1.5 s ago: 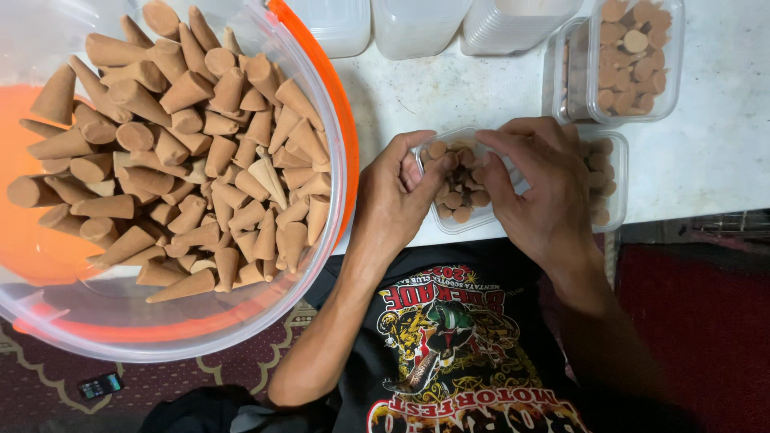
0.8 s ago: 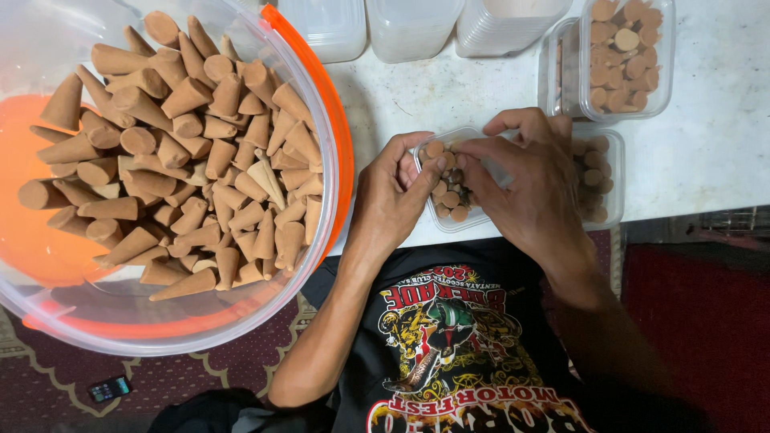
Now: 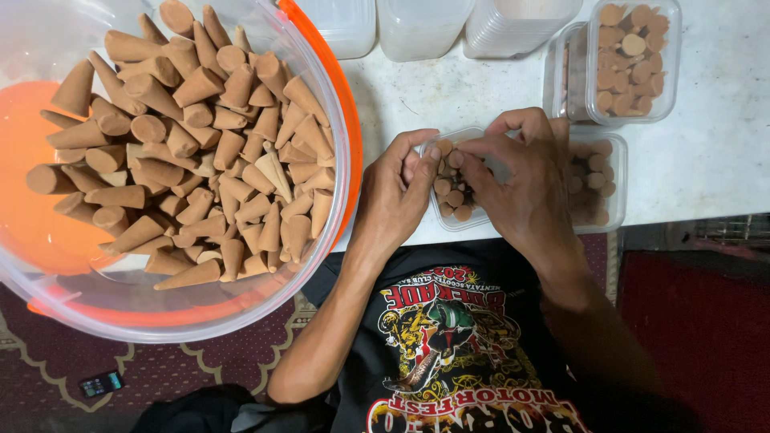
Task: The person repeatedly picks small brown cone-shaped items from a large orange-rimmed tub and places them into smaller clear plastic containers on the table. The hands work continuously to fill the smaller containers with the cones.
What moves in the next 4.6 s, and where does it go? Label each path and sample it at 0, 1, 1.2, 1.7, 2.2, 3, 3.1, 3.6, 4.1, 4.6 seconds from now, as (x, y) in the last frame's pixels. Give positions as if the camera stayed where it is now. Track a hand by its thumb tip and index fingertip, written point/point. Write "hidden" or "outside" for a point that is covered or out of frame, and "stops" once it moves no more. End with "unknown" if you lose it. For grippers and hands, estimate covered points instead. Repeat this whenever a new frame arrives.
small brown cone: hidden hidden hidden hidden hidden (450, 206) (513, 206) (529, 182) (476, 198) hidden
left hand: (435, 151)/(439, 139) (395, 287)/(408, 246) (384, 305)/(403, 263) outside outside (350, 243)/(360, 241) (451, 244)/(419, 246) (460, 178)/(462, 153) (448, 179)/(432, 132) (440, 182)/(425, 135)
right hand: (460, 153)/(460, 150) (324, 204)/(319, 197) (278, 237)/(276, 245) (82, 360)/(53, 347) (152, 292)/(178, 277) (485, 218)/(475, 159) (548, 214)/(544, 175) (549, 189)/(564, 163) (474, 206)/(478, 198) (477, 205)/(472, 196)

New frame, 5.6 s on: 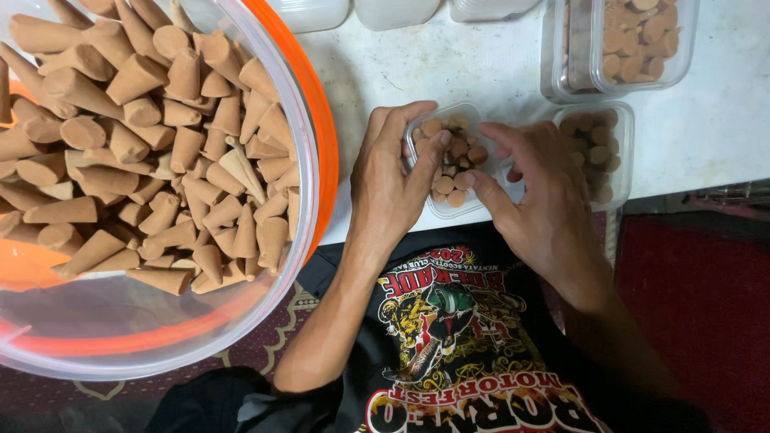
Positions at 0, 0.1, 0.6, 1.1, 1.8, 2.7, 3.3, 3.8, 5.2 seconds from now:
small clear plastic container of cones: (451, 160) (450, 159) (433, 166) (441, 175) (447, 181) (447, 181) (447, 181) hidden (445, 175)
small brown cone: hidden hidden hidden hidden hidden hidden hidden (43, 319) (398, 181)
left hand: (440, 134)/(434, 107) (438, 134)/(432, 107) (389, 187)/(384, 186) (408, 208)/(393, 235) (391, 258)/(388, 245) outside outside outside (378, 188)/(380, 161)
right hand: (466, 180)/(479, 129) (481, 178)/(489, 127) (502, 165)/(507, 121) (477, 160)/(488, 118) (484, 160)/(494, 120) (119, 276)/(70, 256) (110, 314)/(127, 318) (90, 331)/(49, 319) (407, 183)/(397, 180)

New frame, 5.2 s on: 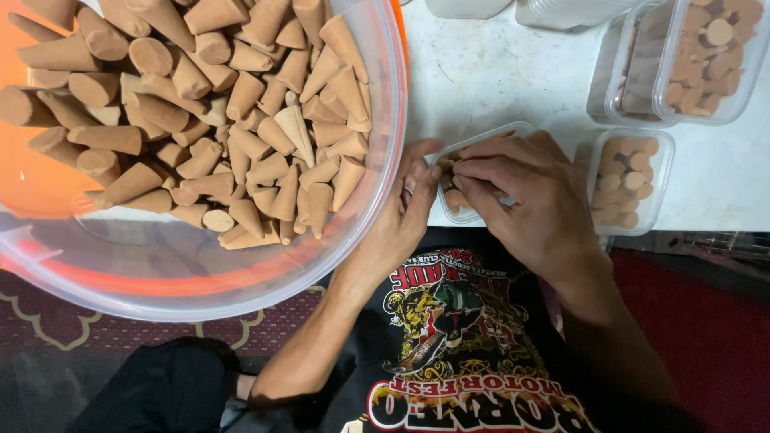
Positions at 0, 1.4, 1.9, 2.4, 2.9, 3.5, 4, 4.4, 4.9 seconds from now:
left hand: (433, 171)/(438, 144) (430, 172)/(434, 154) (433, 173)/(435, 147) (442, 162)/(438, 151) (444, 164)/(445, 160) (463, 172)/(460, 159) (470, 176)/(466, 158) (472, 213)/(457, 200) (474, 173)/(468, 142)
right hand: (461, 171)/(454, 167) (460, 171)/(459, 156) (464, 173)/(452, 158) (470, 170)/(459, 159) (471, 174)/(461, 167) (545, 149)/(547, 126) (527, 167)/(535, 127) (557, 153)/(562, 117) (476, 226)/(487, 183)

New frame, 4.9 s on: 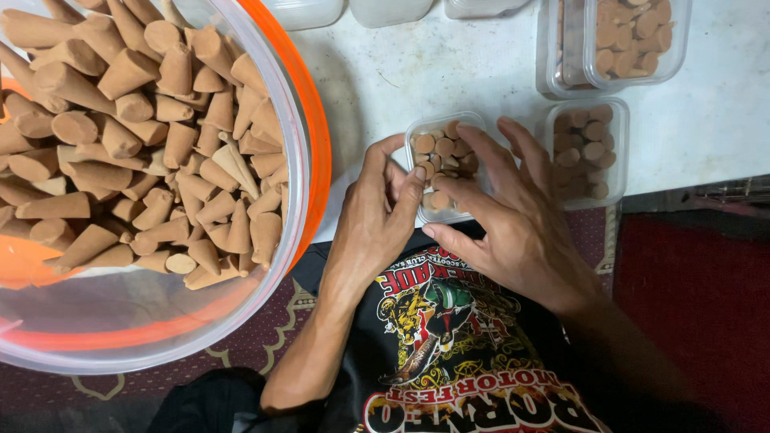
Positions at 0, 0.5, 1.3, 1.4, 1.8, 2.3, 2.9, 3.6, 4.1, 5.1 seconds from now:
small clear plastic container of cones: (448, 167) (447, 168) (450, 167) (450, 166) (451, 166) (448, 166) (432, 159) (436, 156) (447, 158) (448, 164)
left hand: (419, 174)/(412, 143) (420, 175)/(410, 141) (426, 213)/(408, 142) (430, 207)/(409, 145) (430, 215)/(408, 143) (414, 129)/(429, 120) (401, 208)/(381, 159) (407, 161)/(387, 128) (426, 155)/(409, 124) outside
right hand: (434, 225)/(433, 181) (445, 192)/(440, 182) (445, 199)/(441, 188) (446, 195)/(441, 184) (446, 204)/(432, 186) (479, 212)/(489, 158) (486, 176)/(492, 125) (483, 162)/(502, 110) (492, 172)/(505, 120) (71, 225)/(62, 205)

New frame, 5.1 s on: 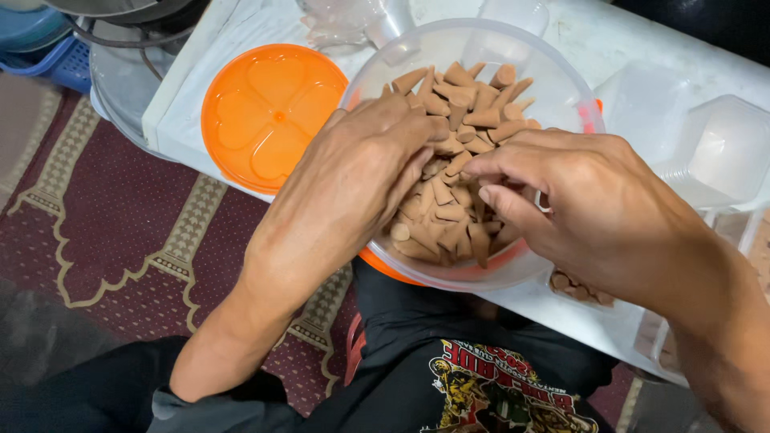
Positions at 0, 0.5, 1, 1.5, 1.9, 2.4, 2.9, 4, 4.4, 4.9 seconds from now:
small brown cone: hidden hidden (489, 204) (712, 293) (656, 300) (667, 301) (691, 301) (660, 305) (661, 312) (641, 306)
left hand: (430, 147)/(441, 148) (358, 157)/(364, 154) (451, 219)/(464, 191) (666, 377)/(679, 357) (601, 314)/(597, 235) (598, 312)/(604, 238) (602, 312)/(607, 241) (636, 290)/(663, 254) (641, 291)/(648, 249) (643, 292)/(649, 249)
right hand: (499, 189)/(472, 174) (416, 214)/(426, 221) (510, 218)/(528, 234) (702, 302)/(723, 287) (652, 307)/(681, 310) (666, 309)/(688, 312) (694, 308)/(719, 301) (662, 309)/(675, 308) (655, 312)/(677, 318) (635, 315)/(641, 307)

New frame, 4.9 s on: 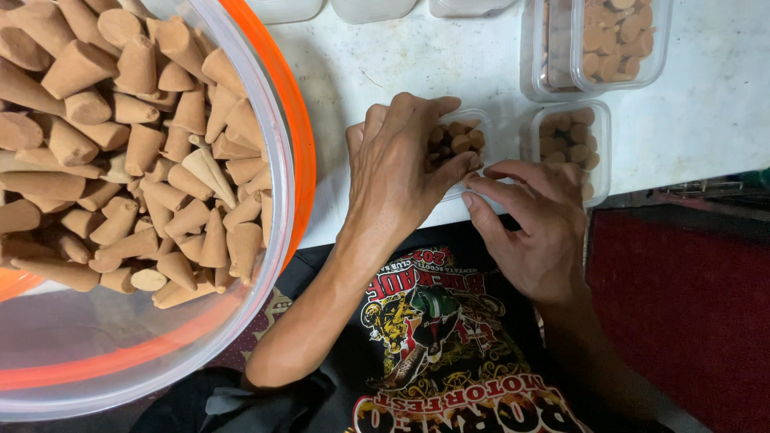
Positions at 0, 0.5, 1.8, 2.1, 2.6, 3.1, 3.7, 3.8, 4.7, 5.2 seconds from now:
small clear plastic container of cones: (445, 155) (446, 156) (434, 160) (434, 159) (432, 161) (434, 168) stops
left hand: (470, 159)/(456, 103) (468, 161)/(454, 105) (397, 171)/(389, 131) (405, 168)/(386, 120) (410, 170)/(386, 115) (399, 237)/(383, 167) outside outside outside outside
right hand: (470, 192)/(470, 182) (466, 195)/(466, 181) (450, 175)/(434, 157) (478, 172)/(459, 155) (475, 189)/(434, 184) (455, 189)/(453, 186) (33, 285)/outside outside (183, 245)/(213, 228) (208, 216)/(228, 230)

